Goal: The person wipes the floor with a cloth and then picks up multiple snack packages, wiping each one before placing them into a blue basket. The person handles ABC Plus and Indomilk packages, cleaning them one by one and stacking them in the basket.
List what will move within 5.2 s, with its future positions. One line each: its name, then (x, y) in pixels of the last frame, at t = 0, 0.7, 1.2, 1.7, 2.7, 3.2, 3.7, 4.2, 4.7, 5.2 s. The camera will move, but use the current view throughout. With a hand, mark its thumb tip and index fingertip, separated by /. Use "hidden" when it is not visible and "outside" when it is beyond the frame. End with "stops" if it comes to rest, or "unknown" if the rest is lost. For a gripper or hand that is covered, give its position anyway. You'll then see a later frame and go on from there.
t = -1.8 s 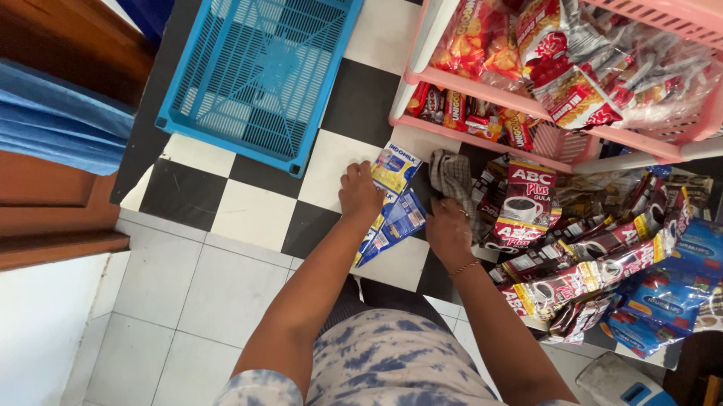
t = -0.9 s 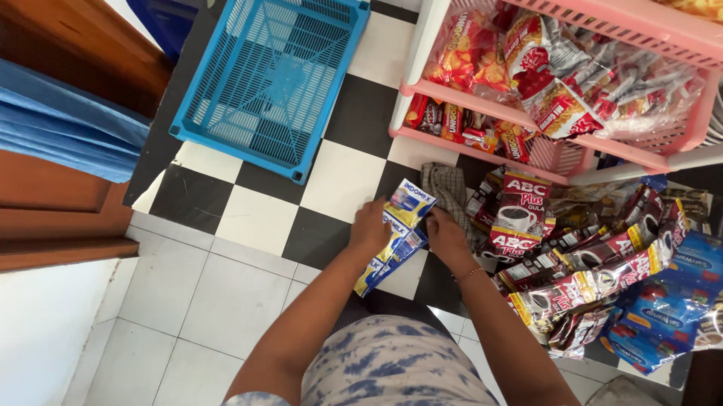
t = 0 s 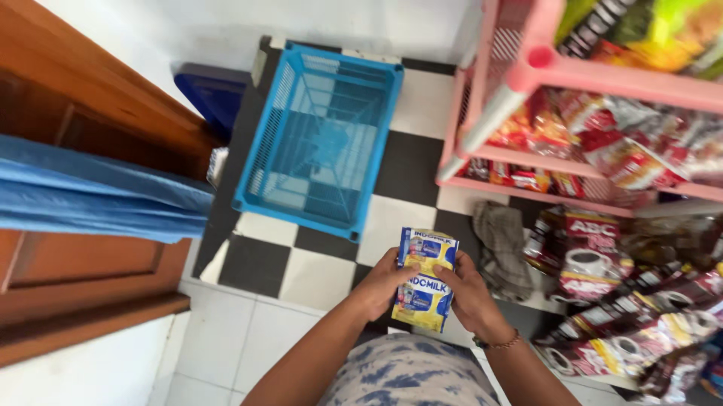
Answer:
Indomilk sachet strip: (425, 280) (322, 120) (292, 118) (311, 117) stops
gray checked cloth: (502, 248) (502, 248) (502, 248) (502, 248) (504, 272) (491, 265) (681, 317) (499, 248) (578, 280) (641, 306)
blue plastic basket: (322, 141) (325, 140) (327, 146) (336, 117) (359, 136) stops
ABC Plus coffee sachet strip: (587, 257) (587, 257) (587, 257) (587, 257) (490, 231) (452, 223) (494, 262) (436, 278) (435, 267) (466, 276)
left hand: (416, 269)/(416, 255) (281, 125)/(267, 92) (267, 159)/(256, 130) (329, 171)/(321, 135) (513, 237)/(512, 215) (493, 256)/(486, 207) (586, 280)/(580, 247) (424, 305)/(433, 275) (419, 285)/(415, 253) (446, 285)/(444, 273)
right hand: (439, 269)/(440, 258) (334, 141)/(349, 123) (305, 130)/(310, 106) (475, 206)/(484, 188) (524, 295)/(545, 269) (523, 288)/(534, 261) (680, 341)/(682, 319) (523, 296)/(513, 258) (587, 297)/(594, 276) (648, 320)/(662, 304)

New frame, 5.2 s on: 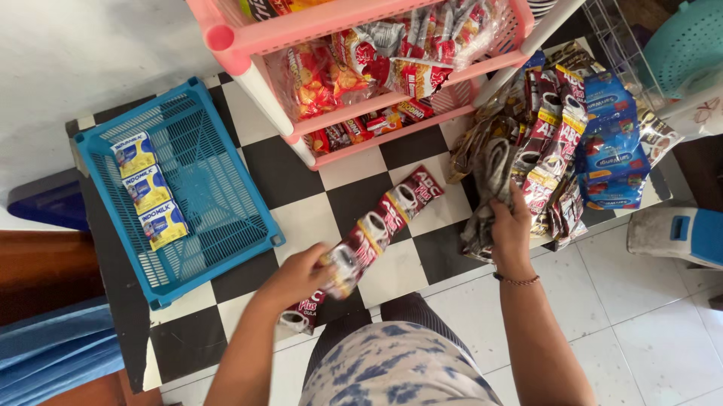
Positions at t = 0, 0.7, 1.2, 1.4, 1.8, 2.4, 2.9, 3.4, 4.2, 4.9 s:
gray checked cloth: (489, 192) (399, 193) (431, 204) (431, 204) (431, 204) (431, 204) (434, 202) (429, 205) (426, 189) (271, 281)
ABC Plus coffee sachet strip: (361, 246) (325, 262) (323, 271) (325, 273) (322, 256) (446, 171) (354, 234) (341, 242) (342, 241) (339, 235)
left hand: (331, 271)/(329, 260) (287, 300)/(276, 291) (324, 277)/(314, 260) (317, 279)/(318, 271) (298, 258)/(302, 248) (419, 102)/outside (311, 275)/(311, 245) (290, 300)/(285, 280) (278, 313)/(272, 297) (301, 344)/(284, 321)
right hand: (496, 202)/(501, 182) (415, 223)/(406, 193) (366, 253)/(352, 215) (362, 237)/(365, 190) (337, 242)/(336, 223) (370, 254)/(369, 226) (419, 246)/(420, 230) (393, 195)/(385, 171) (428, 217)/(416, 191) (314, 293)/(288, 282)

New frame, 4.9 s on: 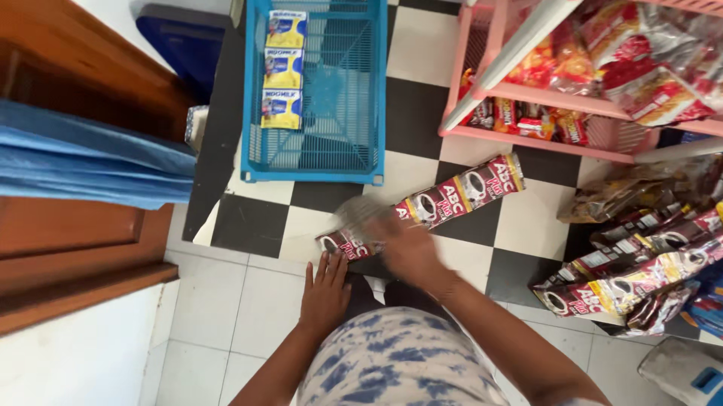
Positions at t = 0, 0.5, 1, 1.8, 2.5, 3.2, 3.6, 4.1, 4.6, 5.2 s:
gray checked cloth: (364, 217) (349, 223) (381, 210) (462, 184) (462, 180) (438, 201) (563, 191) (570, 188) (539, 192) (385, 192)
blue plastic basket: (316, 81) (316, 81) (316, 81) (312, 77) (316, 62) (309, 61) stops
ABC Plus coffee sachet strip: (424, 208) (416, 207) (423, 205) (414, 215) (419, 212) (418, 213) (426, 216) (416, 186) (407, 206) (419, 201)
left hand: (350, 286)/(345, 258) (341, 285)/(336, 256) (358, 266)/(352, 238) (316, 171)/(277, 161) (332, 162)/(291, 148) (392, 247)/(399, 219) (368, 239)/(351, 202) (331, 234)/(338, 218) (328, 269)/(327, 240) (333, 277)/(330, 245)
right hand: (391, 248)/(373, 225) (370, 249)/(349, 231) (396, 255)/(380, 221) (468, 211)/(460, 186) (468, 208)/(459, 184) (454, 228)/(445, 203) (520, 185)/(518, 178) (507, 179)/(497, 170) (539, 196)/(547, 173) (395, 222)/(380, 195)

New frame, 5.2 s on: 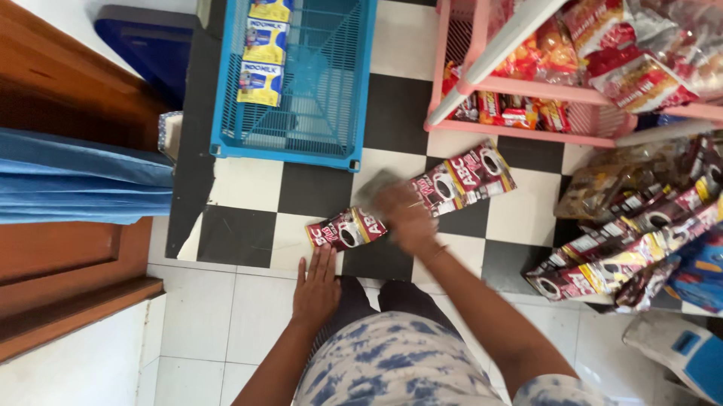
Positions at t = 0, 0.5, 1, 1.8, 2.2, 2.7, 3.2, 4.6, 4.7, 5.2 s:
gray checked cloth: (382, 192) (526, 173) (541, 172) stops
ABC Plus coffee sachet strip: (416, 197) (406, 200) (415, 215) (311, 258) (211, 219) (162, 184) (187, 155) (278, 46) (281, 48) (286, 54)
left hand: (338, 283)/(331, 251) (336, 282)/(330, 251) (402, 241)/(401, 198) (298, 243)/(300, 232) (180, 207)/(189, 187) (106, 178)/(117, 173) (178, 159)/(166, 148) (222, 160)/(220, 144) (221, 158)/(219, 142) (226, 154)/(227, 139)
right hand: (394, 222)/(377, 195) (516, 184)/(524, 156) (424, 224)/(410, 194) (316, 238)/(288, 209) (238, 212)/(197, 173) (195, 199)/(187, 151) (193, 159)/(203, 121) (270, 44)/(309, 10) (282, 31)/(322, 20) (284, 28)/(303, 27)

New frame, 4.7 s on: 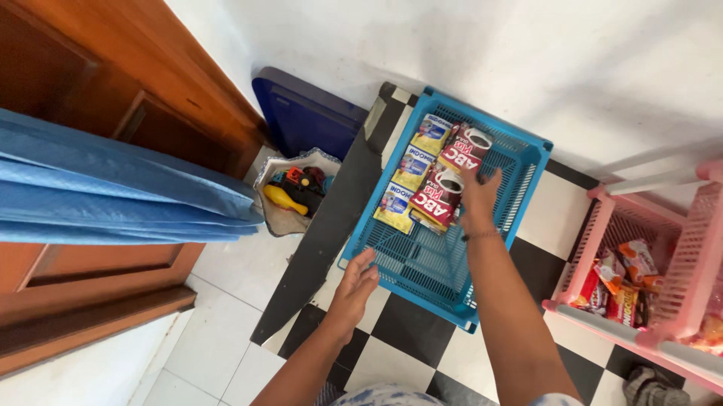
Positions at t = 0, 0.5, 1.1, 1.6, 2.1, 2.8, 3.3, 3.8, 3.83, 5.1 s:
gray checked cloth: (653, 389) (653, 389) (653, 389) (653, 389) outside outside outside (562, 383) (575, 384) (612, 391)
ABC Plus coffee sachet strip: (450, 178) (449, 181) (466, 173) stops
left hand: (375, 278)/(371, 252) (379, 273)/(377, 250) (387, 275)/(385, 254) (470, 351)/(472, 325) outside outside outside/(476, 385) outside/(459, 383) outside/(460, 382) outside
right hand: (463, 170)/(495, 169) (461, 163)/(472, 163) (526, 326)/(551, 313) outside outside outside outside outside/(554, 377) outside/(562, 375) outside/(594, 377)

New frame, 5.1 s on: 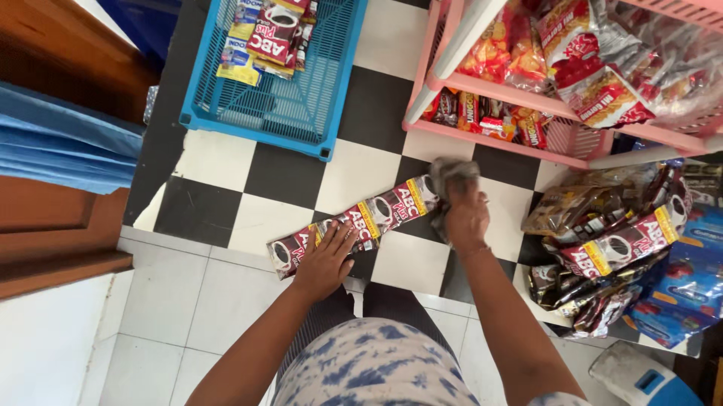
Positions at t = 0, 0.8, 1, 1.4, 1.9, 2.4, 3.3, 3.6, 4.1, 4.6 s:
gray checked cloth: (453, 186) (442, 205) (424, 239) (427, 226) (511, 223) (511, 223) (487, 230) (484, 204) (382, 210) (459, 193)
ABC Plus coffee sachet strip: (364, 221) (368, 215) (391, 206) (419, 206) (424, 222) (436, 241) (374, 219) (368, 222) (395, 220) (391, 221)
left hand: (351, 263)/(354, 231) (368, 265)/(348, 235) (395, 243)/(372, 224) (398, 238)/(402, 207) (406, 236)/(381, 208) (441, 259)/(430, 224) (300, 237)/(276, 218) (309, 239)/(303, 215) (338, 256)/(329, 229) (335, 255)/(326, 229)
right hand: (453, 210)/(447, 186) (452, 221)/(440, 193) (442, 254)/(428, 226) (443, 256)/(423, 233) (455, 235)/(466, 210) (438, 245)/(442, 237) (479, 219)/(493, 188) (494, 209)/(491, 184) (391, 226)/(385, 215) (464, 208)/(454, 183)

